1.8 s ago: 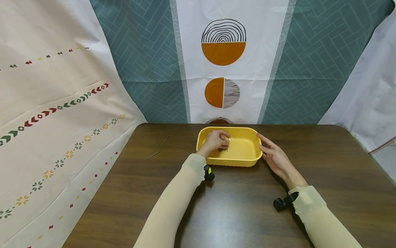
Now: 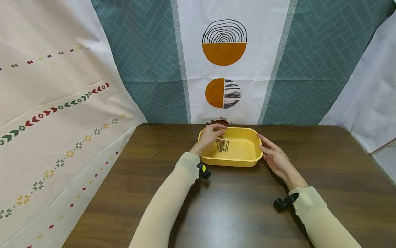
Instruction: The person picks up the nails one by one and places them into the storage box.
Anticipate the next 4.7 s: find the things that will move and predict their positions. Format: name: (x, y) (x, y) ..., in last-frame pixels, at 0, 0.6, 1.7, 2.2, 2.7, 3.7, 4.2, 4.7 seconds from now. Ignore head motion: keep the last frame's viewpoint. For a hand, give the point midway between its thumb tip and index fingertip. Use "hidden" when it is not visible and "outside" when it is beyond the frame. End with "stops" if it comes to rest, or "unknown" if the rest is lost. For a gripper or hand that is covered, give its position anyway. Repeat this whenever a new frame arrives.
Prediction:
left hand: (224, 130) (213, 127) (180, 128) (162, 129) (154, 136) (155, 147) (155, 153) (154, 148)

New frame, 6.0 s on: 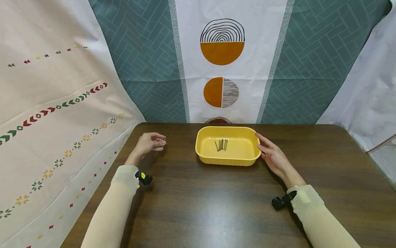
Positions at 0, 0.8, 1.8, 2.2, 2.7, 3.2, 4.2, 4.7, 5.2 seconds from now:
thin dark nail: (163, 143) (172, 140) (189, 136) (194, 135) (200, 135) (208, 137) (218, 140) (223, 142) (226, 144)
left hand: (162, 140) (173, 136) (189, 132) (194, 130) (201, 130) (210, 130) (220, 132) (225, 133) (228, 137)

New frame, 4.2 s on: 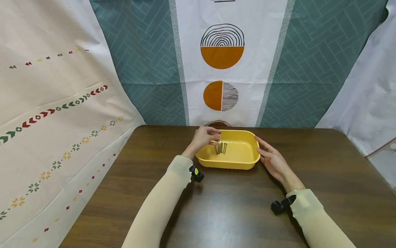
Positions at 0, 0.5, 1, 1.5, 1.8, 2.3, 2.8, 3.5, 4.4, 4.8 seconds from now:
thin dark nail: (218, 143) (223, 145) (226, 147) stops
left hand: (219, 135) (225, 136) (228, 140) (228, 142) (228, 142) (227, 143) (224, 132) (188, 126) (162, 127) (155, 128)

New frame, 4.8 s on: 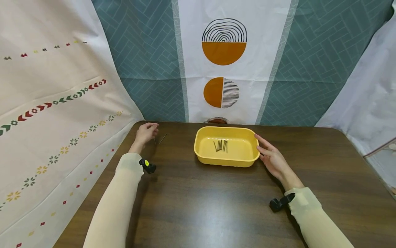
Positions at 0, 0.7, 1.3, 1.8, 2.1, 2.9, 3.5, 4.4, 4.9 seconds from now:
thin dark nail: (154, 141) (154, 141) (154, 141) (156, 140) (157, 139) (154, 135) (162, 132) (178, 132) (190, 132)
left hand: (155, 125) (149, 127) (151, 133) (153, 135) (154, 136) (153, 132) (161, 126) (177, 126) (190, 126)

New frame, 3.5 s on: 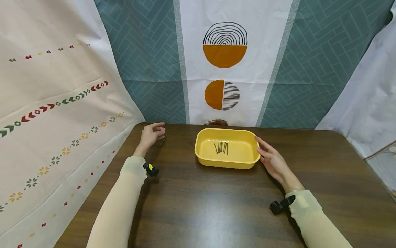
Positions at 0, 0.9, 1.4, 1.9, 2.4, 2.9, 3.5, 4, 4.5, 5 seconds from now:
thin dark nail: (163, 134) (179, 133) (191, 133) (204, 136) (215, 139) (222, 142) (228, 145) (229, 146) stops
left hand: (162, 127) (178, 127) (191, 127) (205, 130) (216, 132) (222, 134) (229, 137) (230, 142) stops

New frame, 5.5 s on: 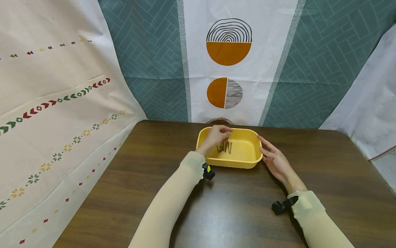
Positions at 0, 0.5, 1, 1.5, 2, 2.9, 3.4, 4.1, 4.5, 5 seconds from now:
thin dark nail: (166, 138) (166, 138) (166, 138) (166, 138) (166, 138) (166, 138) (167, 137) (170, 135) (174, 135) (181, 132)
left hand: (230, 133) (210, 122) (191, 121) (176, 121) (166, 123) (164, 132) (166, 135) (169, 132) (173, 129) (180, 127)

